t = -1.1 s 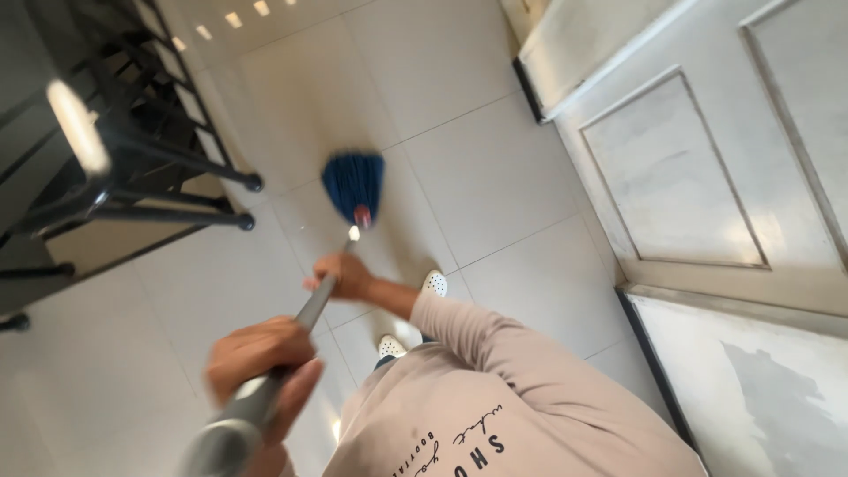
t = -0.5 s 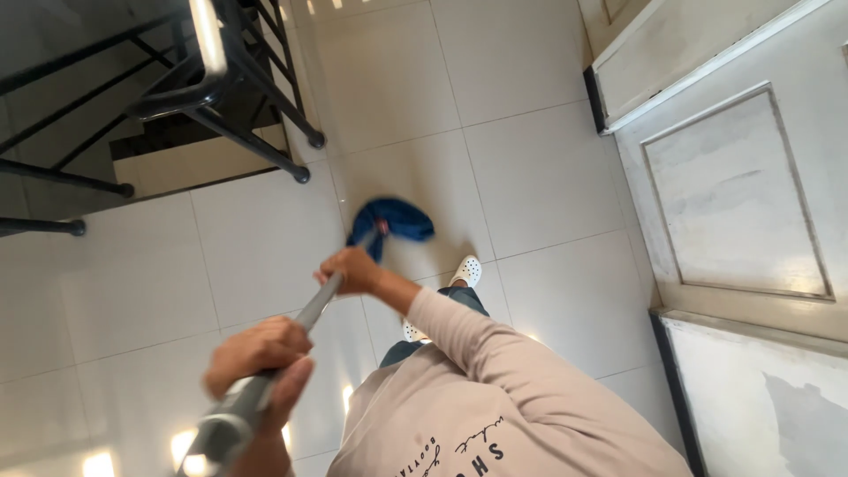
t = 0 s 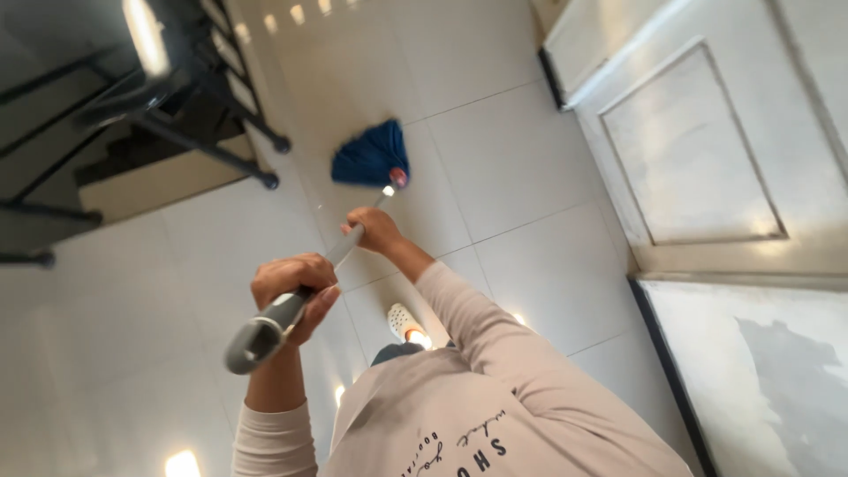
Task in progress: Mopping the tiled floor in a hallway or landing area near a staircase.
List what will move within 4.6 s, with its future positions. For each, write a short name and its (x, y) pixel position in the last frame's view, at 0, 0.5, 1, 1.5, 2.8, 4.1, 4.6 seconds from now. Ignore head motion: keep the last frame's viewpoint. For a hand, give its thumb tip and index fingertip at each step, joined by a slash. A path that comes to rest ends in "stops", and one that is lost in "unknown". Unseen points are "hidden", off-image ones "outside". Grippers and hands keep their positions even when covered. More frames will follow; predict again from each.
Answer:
blue string mop with gray handle: (362, 228) (596, 287) (573, 329) outside (685, 428) outside outside
left hand: (340, 284)/(321, 295) (599, 320)/(586, 320) (567, 392)/(565, 397) outside outside outside outside
right hand: (342, 231)/(356, 232) (554, 274)/(561, 276) (529, 320)/(536, 317) outside (623, 379)/(638, 383) outside (608, 471)/(617, 471)

